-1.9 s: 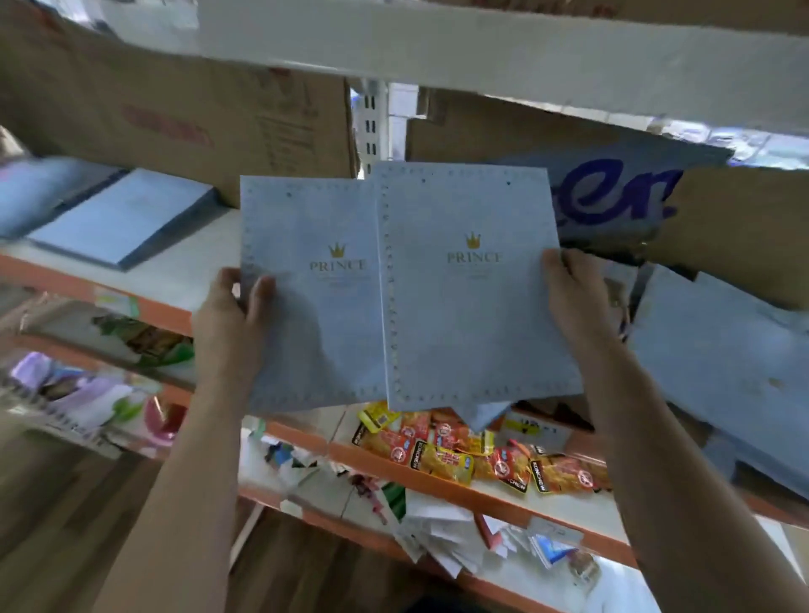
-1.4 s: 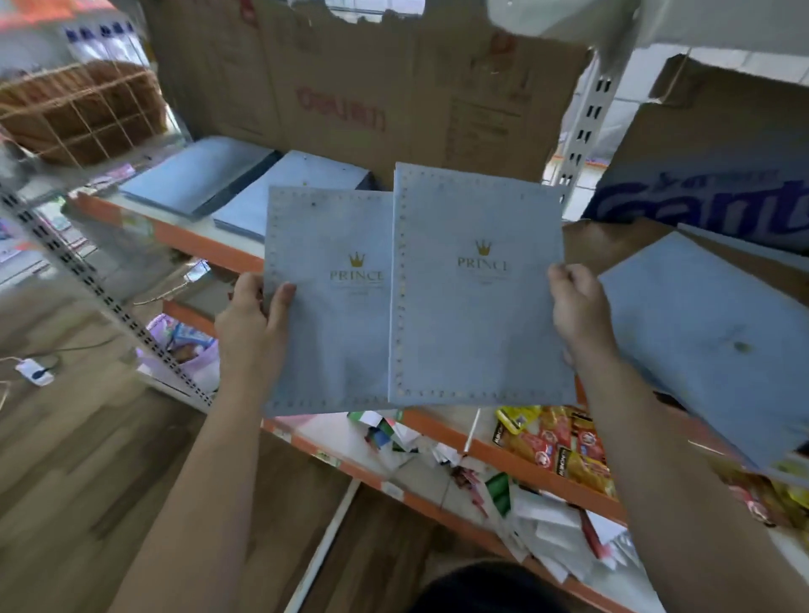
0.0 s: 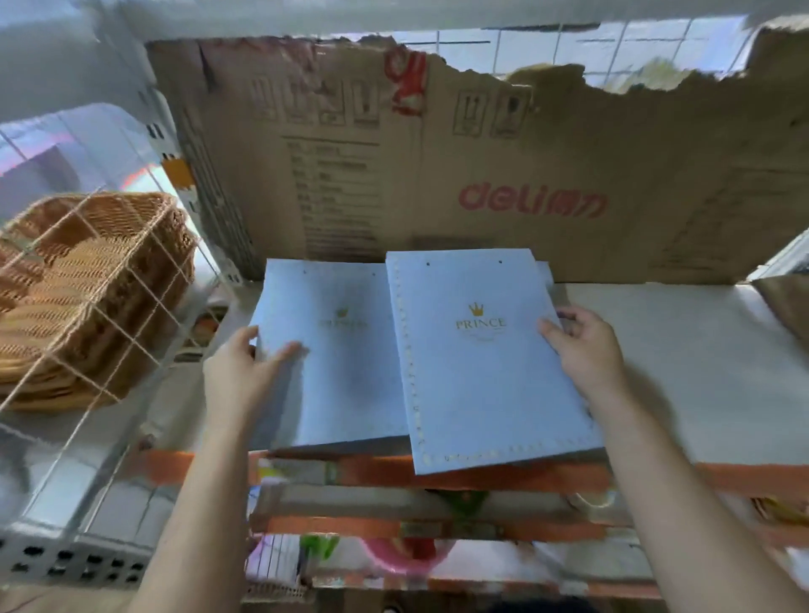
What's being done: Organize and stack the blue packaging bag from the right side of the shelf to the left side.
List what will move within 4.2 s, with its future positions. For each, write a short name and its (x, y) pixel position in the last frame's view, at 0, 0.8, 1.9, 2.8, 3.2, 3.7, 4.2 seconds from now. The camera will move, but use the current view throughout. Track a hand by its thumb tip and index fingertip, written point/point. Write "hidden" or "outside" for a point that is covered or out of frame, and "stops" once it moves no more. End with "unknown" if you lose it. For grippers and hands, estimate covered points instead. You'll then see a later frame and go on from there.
light blue PRINCE paper bag: (335, 350) (335, 338) (321, 342) (312, 343) stops
light blue PRINCE paper bag: (488, 358) (470, 383) (484, 388) (484, 376) (487, 370) (500, 339) (494, 344)
left hand: (302, 339)/(281, 336) (301, 340)/(270, 332) (297, 390)/(247, 396) (321, 432)/(303, 345) (300, 427)/(306, 351) (376, 366)/(366, 357) (375, 374)/(370, 367)
right hand: (536, 320)/(546, 317) (532, 350)/(539, 343) (548, 356)/(554, 349) (542, 346)/(548, 339) (548, 342)/(554, 336) (541, 335)/(553, 320) (527, 418)/(547, 369)

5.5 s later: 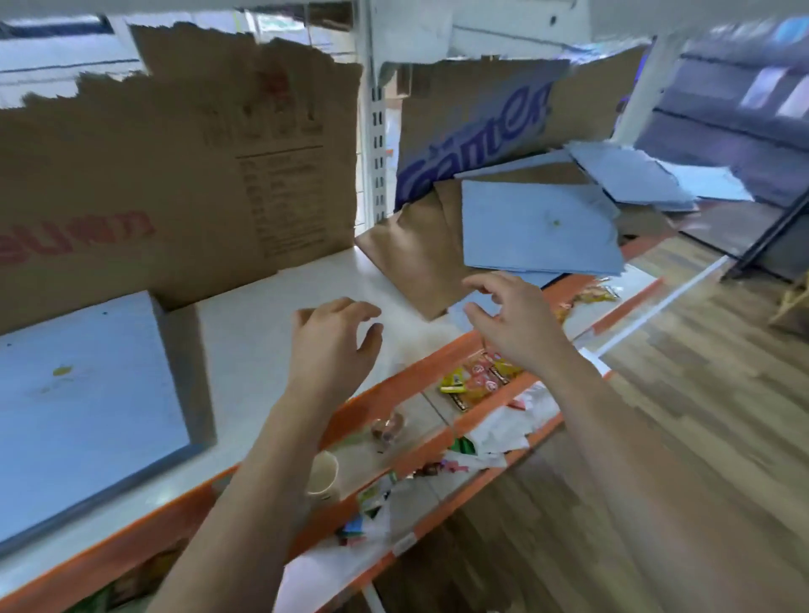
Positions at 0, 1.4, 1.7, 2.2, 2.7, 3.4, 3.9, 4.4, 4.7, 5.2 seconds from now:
light blue PRINCE bag with cord handle: (541, 227) (565, 220) (588, 231) (596, 217) (591, 219) (577, 219) (583, 213) (595, 219) (593, 216) (529, 348)
light blue PRINCE bag with cord handle: (626, 173) (626, 173) (626, 173) (626, 173) (635, 170) (641, 167) (617, 185) (630, 170) (606, 174) (521, 247)
left hand: (373, 323)/(377, 315) (575, 216)/(536, 182) (577, 207)/(533, 191) (545, 175)/(514, 200) (530, 193)/(533, 215) (518, 197)/(522, 218) (534, 190)/(520, 204) (552, 198)/(537, 221) (556, 203)/(545, 233) (469, 364)/(471, 395)
right hand: (467, 305)/(461, 282) (638, 191)/(630, 182) (648, 186)/(639, 178) (643, 213)/(628, 188) (646, 188)/(640, 190) (662, 179)/(672, 171) (665, 182)/(678, 175) (681, 168)/(680, 166) (670, 164)/(662, 162) (583, 210)/(576, 221)

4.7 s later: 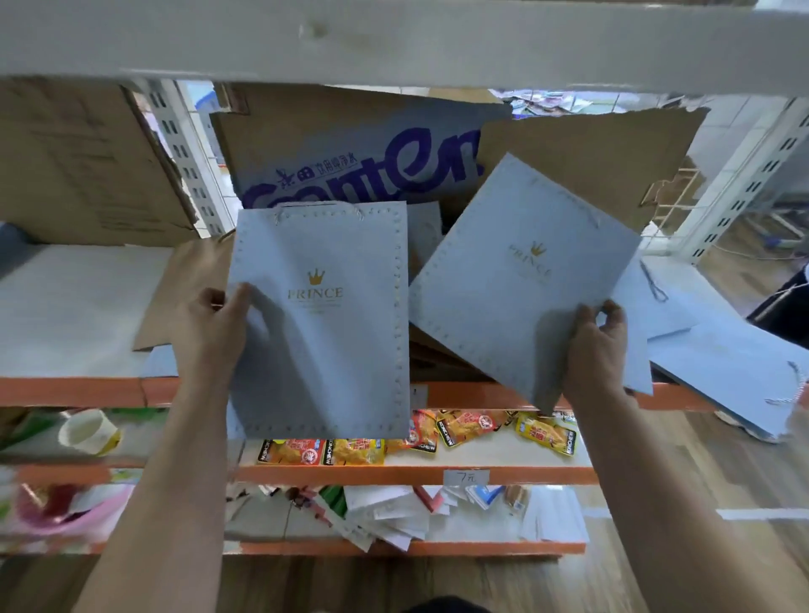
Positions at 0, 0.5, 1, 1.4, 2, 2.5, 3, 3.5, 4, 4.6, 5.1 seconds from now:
light blue PRINCE bag with cord handle: (319, 320) (86, 411) outside outside outside outside outside outside outside stops
light blue PRINCE bag with cord handle: (525, 278) (293, 319) (121, 319) (43, 257) outside outside outside outside outside outside outside
left hand: (249, 281)/(244, 312) outside outside outside outside outside outside outside outside outside outside
right hand: (587, 302)/(590, 294) (333, 307)/(331, 317) (128, 301)/(139, 302) (42, 229)/(57, 237) outside outside outside outside outside outside outside

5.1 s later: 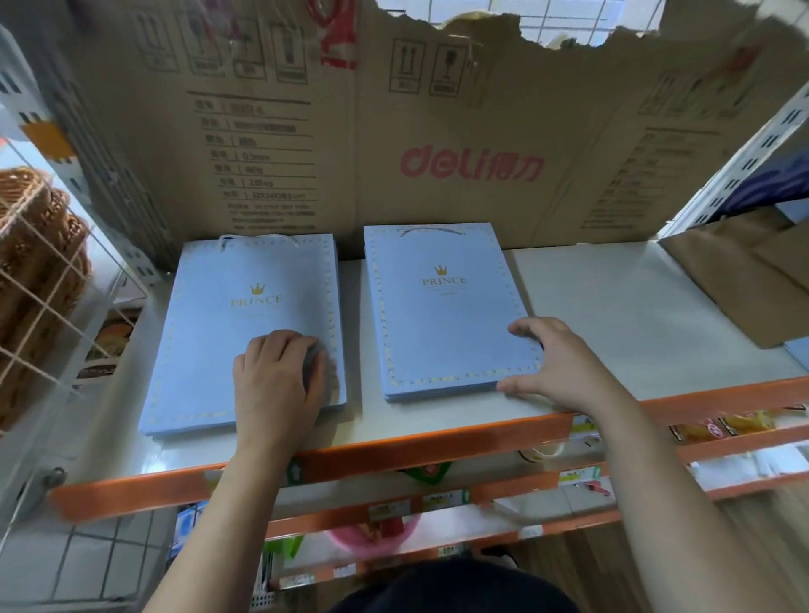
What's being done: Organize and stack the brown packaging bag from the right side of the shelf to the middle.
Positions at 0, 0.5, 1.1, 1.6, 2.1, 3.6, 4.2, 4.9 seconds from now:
brown paper bag with cord handle: (733, 278) (733, 278) (733, 278) (733, 278) (745, 272) (739, 284) (692, 297) (620, 306)
left hand: (318, 353)/(311, 352) (493, 318)/(488, 307) outside outside outside (792, 283)/(753, 275) (715, 295)/(665, 302) (604, 303)/(556, 308)
right hand: (497, 386)/(508, 324) (667, 321)/(655, 313) outside outside outside outside outside outside

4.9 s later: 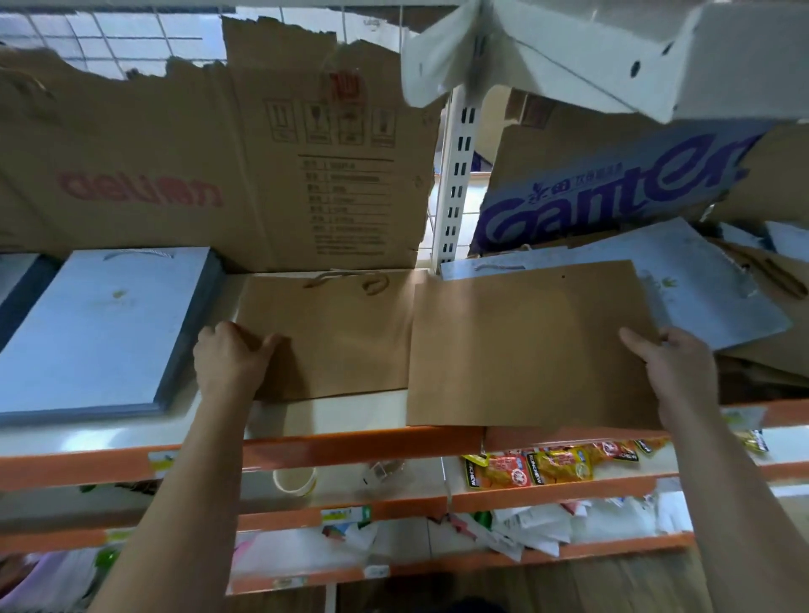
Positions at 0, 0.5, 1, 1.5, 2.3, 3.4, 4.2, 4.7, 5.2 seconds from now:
brown paper bag with cord handle: (335, 335) (334, 323) (247, 335) hidden hidden hidden hidden hidden hidden
brown paper bag: (531, 348) (504, 344) (363, 296) (336, 326) (332, 322) (347, 320) stops
light blue PRINCE bag with cord handle: (506, 263) (506, 263) (506, 263) (506, 263) (506, 263) (506, 263) (523, 340) (532, 336) (480, 325)
light blue PRINCE bag with cord handle: (689, 284) (689, 284) (689, 284) (689, 284) (689, 284) (642, 298) (640, 318) (648, 312) (578, 303)
left hand: (284, 331)/(239, 335) (290, 318)/(244, 321) (229, 357)/(223, 338) (231, 377)/(222, 362) (231, 379)/(222, 366) (469, 349)/(464, 329) (478, 343)/(471, 340) (488, 337)/(480, 341) (417, 327)/(407, 325)
right hand: (622, 323)/(635, 325) (602, 321)/(605, 327) (451, 270)/(455, 274) (405, 329)/(423, 316) (374, 375)/(393, 327) (683, 332)/(692, 345) (716, 345)/(712, 342) (746, 321)/(746, 315) (669, 296)/(665, 297)

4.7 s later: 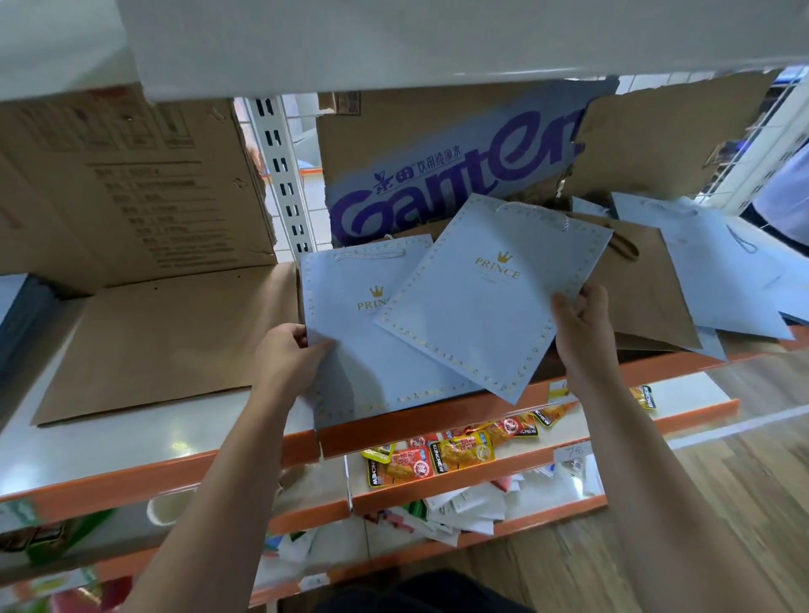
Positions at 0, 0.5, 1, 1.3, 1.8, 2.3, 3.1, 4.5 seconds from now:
light blue PRINCE bag with cord handle: (377, 331) (303, 329) (18, 468) outside outside outside outside outside
light blue PRINCE bag with cord handle: (493, 293) (428, 293) (236, 371) (138, 404) (24, 353) outside outside outside
left hand: (332, 337)/(326, 342) (224, 338)/(220, 337) outside outside outside outside outside outside
right hand: (562, 294)/(565, 287) (493, 277)/(494, 277) (316, 328)/(316, 333) (239, 357)/(230, 370) (101, 319)/(124, 322) outside/(11, 339) outside outside

